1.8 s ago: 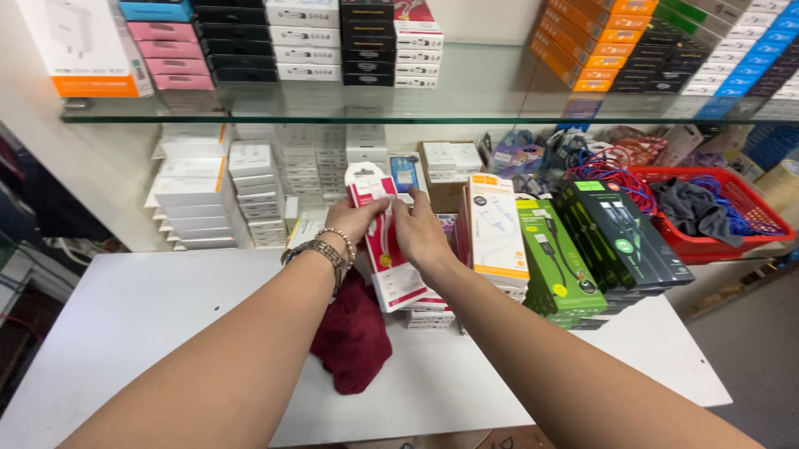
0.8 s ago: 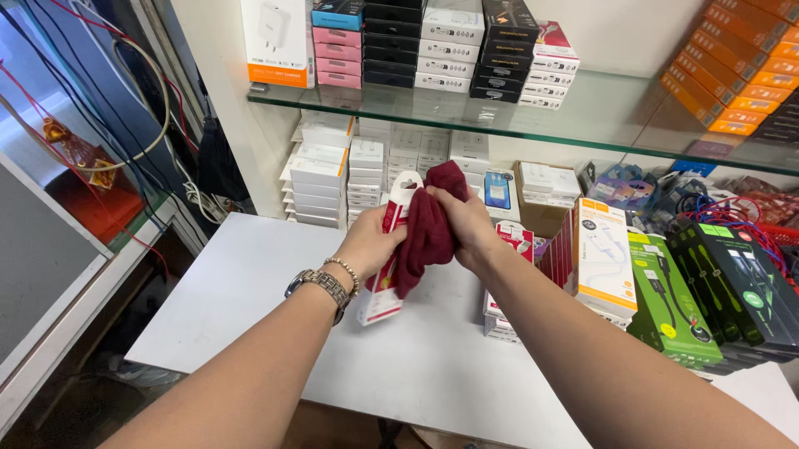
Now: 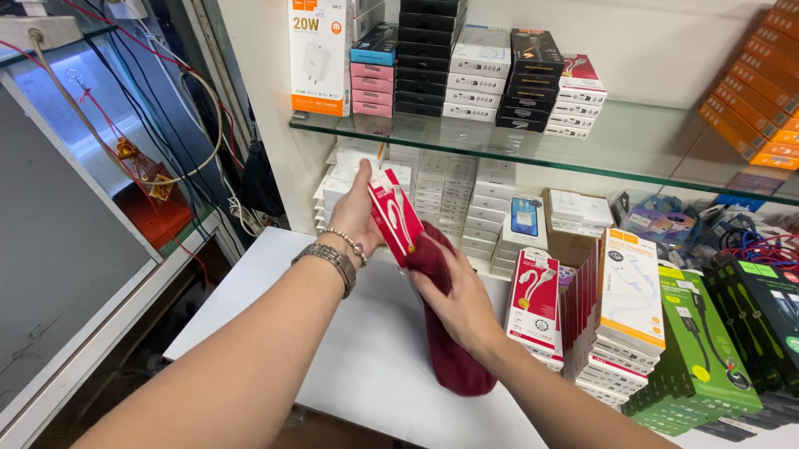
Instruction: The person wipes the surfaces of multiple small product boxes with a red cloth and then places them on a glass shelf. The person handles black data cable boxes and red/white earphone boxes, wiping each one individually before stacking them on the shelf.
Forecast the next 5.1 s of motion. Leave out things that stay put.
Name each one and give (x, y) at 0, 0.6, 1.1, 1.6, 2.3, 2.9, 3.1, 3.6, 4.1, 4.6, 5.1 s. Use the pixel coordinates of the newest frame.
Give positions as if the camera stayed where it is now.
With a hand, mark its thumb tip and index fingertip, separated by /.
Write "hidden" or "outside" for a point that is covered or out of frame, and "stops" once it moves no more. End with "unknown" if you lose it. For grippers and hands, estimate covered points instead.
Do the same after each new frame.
dark red cloth: (449, 318) (458, 288) (452, 349) (452, 349) (452, 349) (452, 349) (452, 349) (452, 349) (452, 349) (452, 349) (455, 330)
red and white cable box: (397, 218) (399, 246) (428, 231) (572, 143) (587, 67) (591, 65) (593, 65) (596, 76) stops
red and white cable box: (536, 299) (536, 299) (536, 299) (536, 299) (536, 299) (536, 299) (536, 299) (536, 299) (548, 303) (492, 274) (393, 267)
left hand: (360, 160)/(390, 179) (383, 230)/(398, 236) (430, 243)/(423, 226) (532, 201)/(516, 189) (570, 100)/(562, 88) (567, 93)/(567, 89) (568, 93)/(566, 89) (567, 135)/(563, 137) (531, 269)/(511, 277) (489, 263)/(483, 274) (390, 220)/(407, 239)
right hand: (415, 276)/(427, 242) (468, 237)/(476, 231) (465, 264)/(461, 253) (568, 200)/(562, 189) (593, 84)/(589, 90) (588, 98)/(600, 87) (586, 94)/(602, 83) (625, 129)/(631, 123) (551, 259)/(560, 267) (511, 259)/(518, 256) (455, 311)/(472, 293)

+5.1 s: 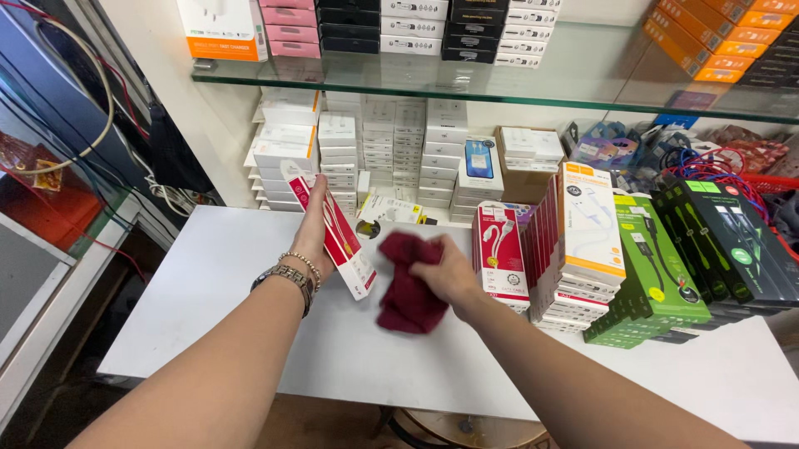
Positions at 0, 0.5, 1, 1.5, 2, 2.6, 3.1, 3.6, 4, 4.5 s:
dark red cloth: (411, 284) (387, 230) (419, 221) (440, 222) (418, 223) (394, 226) (411, 230) (415, 329) (405, 318) (405, 318)
red and white cable box: (332, 232) (348, 186) (390, 245) (405, 208) (337, 209) (391, 249) (378, 206) (326, 182) (389, 203) (505, 88)
left hand: (321, 179)/(346, 198) (336, 153)/(361, 165) (405, 226)/(409, 211) (416, 161)/(427, 170) (312, 184)/(341, 189) (354, 142)/(384, 161) (383, 141)/(374, 162) (294, 111)/(296, 143) (379, 137)/(360, 141) (472, 121)/(467, 120)
right hand: (407, 268)/(423, 245) (382, 251)/(400, 224) (421, 168)/(426, 163) (449, 174)/(434, 173) (427, 202)/(435, 196) (379, 201)/(389, 182) (408, 173)/(403, 163) (397, 306)/(406, 273) (406, 240)/(398, 224) (511, 141)/(503, 128)

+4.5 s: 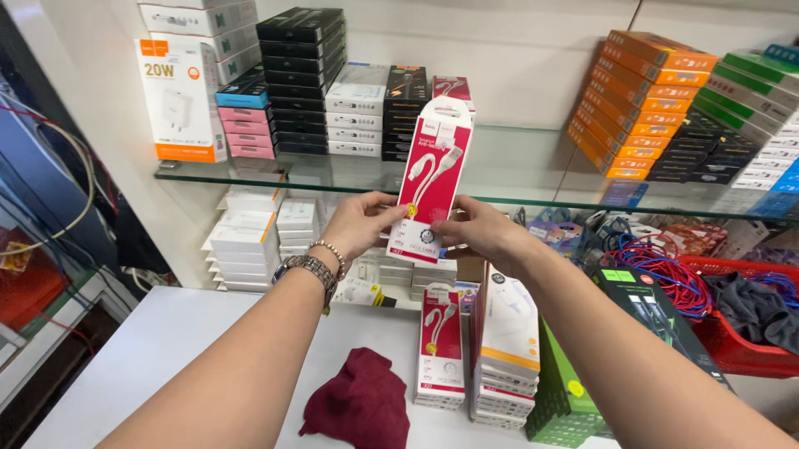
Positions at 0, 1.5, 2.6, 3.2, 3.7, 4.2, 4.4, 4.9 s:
dark red cloth: (358, 403) (358, 403) (358, 403) (358, 403) (380, 396) (395, 280) (361, 268) (374, 348)
red and white cable box: (431, 182) (453, 84) (454, 97) stops
red and white cable box: (441, 340) (441, 340) (441, 340) (405, 314) (308, 280) (320, 321) (336, 329) (301, 288)
left hand: (402, 210)/(403, 207) (441, 107)/(433, 96) (431, 255)/(424, 265) (411, 286)/(413, 297) (328, 270)/(330, 259) (355, 294)/(359, 283) (313, 249)/(356, 257) (243, 270)/(279, 266)
right hand: (435, 228)/(434, 215) (456, 108)/(458, 99) (474, 231)/(469, 224) (432, 301)/(441, 301) (360, 350)/(375, 333) (373, 237)/(386, 230) (335, 238)/(344, 235) (364, 301)/(369, 295)

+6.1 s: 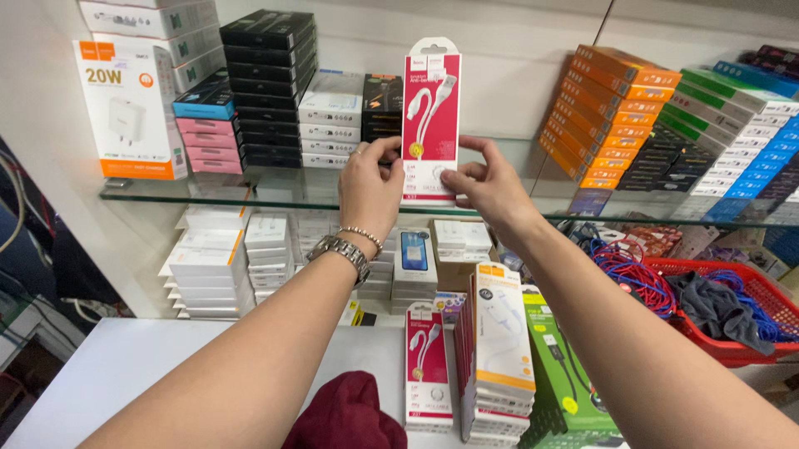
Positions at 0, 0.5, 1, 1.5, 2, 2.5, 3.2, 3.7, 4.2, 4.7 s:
dark red cloth: (346, 415) (346, 415) (346, 415) (346, 415) (346, 415) (346, 415) (346, 415) (344, 429) (319, 288) (372, 271)
red and white cable box: (431, 122) (437, 74) (434, 90) (435, 84) (432, 81) (430, 95) stops
red and white cable box: (427, 364) (427, 364) (427, 364) (427, 364) (427, 364) (427, 364) (411, 343) (279, 320) (305, 337) (312, 341)
left hand: (400, 161)/(398, 147) (414, 94)/(418, 89) (415, 108)/(415, 103) (424, 106)/(421, 101) (423, 106)/(420, 104) (432, 164)/(433, 175) (403, 321)/(412, 334) (273, 284)/(295, 285) (300, 276)/(334, 272) (347, 322)/(351, 295)
right hand: (446, 176)/(454, 149) (448, 89)/(450, 94) (443, 105)/(445, 112) (450, 104)/(455, 101) (450, 104)/(453, 99) (469, 162)/(476, 156) (423, 341)/(436, 340) outside/(338, 403) (315, 297)/(332, 276) (367, 245)/(372, 239)

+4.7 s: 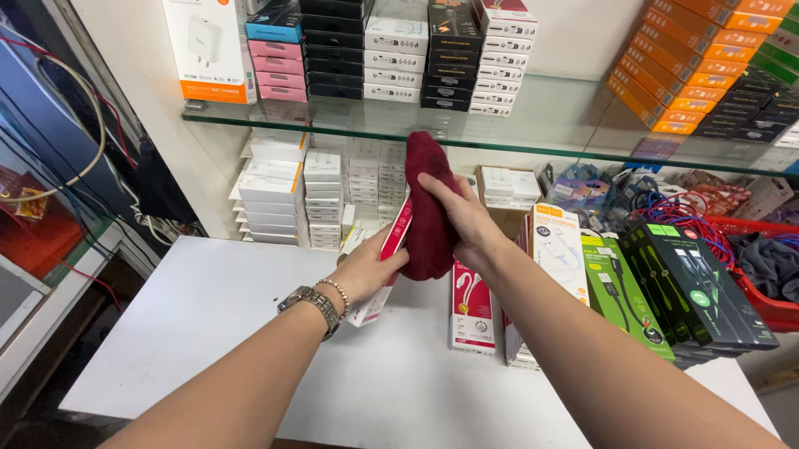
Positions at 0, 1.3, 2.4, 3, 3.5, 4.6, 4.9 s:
dark red cloth: (428, 210) (402, 322) stops
red and white cable box: (387, 259) (352, 232) outside outside outside hidden hidden
red and white cable box: (472, 303) (472, 303) (472, 303) (472, 303) (472, 303) (471, 293) (456, 262)
left hand: (408, 253)/(409, 230) (349, 212)/(343, 220) (490, 9)/(482, 4) (488, 17)/(478, 19) (488, 17)/(475, 22) (446, 278)/(453, 298) (436, 255)/(435, 268)
right hand: (434, 177)/(434, 175) (406, 271)/(408, 280) (525, 6)/(526, 1) (518, 20)/(519, 27) (527, 16)/(519, 31) (466, 305)/(481, 309) (459, 293)/(460, 277)

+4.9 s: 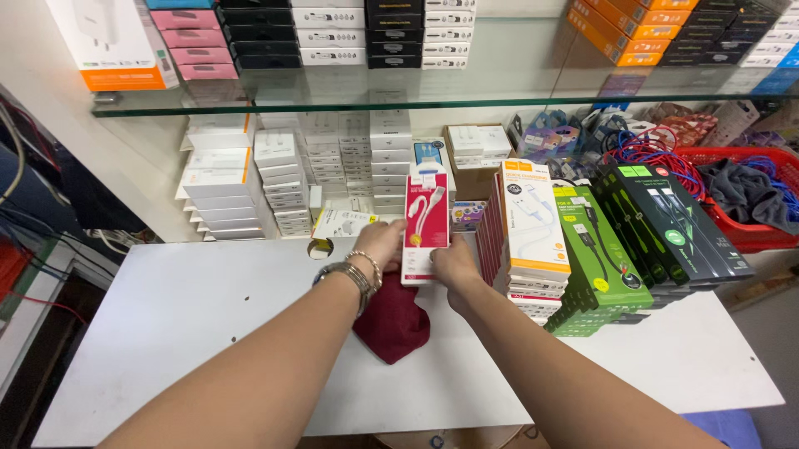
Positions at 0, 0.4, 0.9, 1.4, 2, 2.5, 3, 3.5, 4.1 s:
dark red cloth: (393, 321) (376, 304) (380, 176) (392, 167) (394, 165) (377, 223) (310, 252) (352, 265) (406, 303)
red and white cable box: (426, 224) (326, 208) (337, 209) (338, 190) (335, 247) (254, 248) (310, 296) (268, 234) (301, 269)
left hand: (405, 219)/(408, 233) (334, 204)/(323, 186) (353, 223)/(353, 195) (349, 217)/(351, 190) (334, 221)/(335, 195) (235, 193)/(237, 187) (249, 206)/(289, 209) (170, 247)/(261, 243) (198, 206)/(266, 210)
right hand: (434, 255)/(435, 239) (381, 288)/(388, 260) (369, 157)/(377, 156) (387, 143)/(392, 140) (379, 144)/(367, 148) (359, 210)/(366, 197) (280, 292)/(297, 227) (358, 222)/(356, 204) (375, 247)/(371, 263)

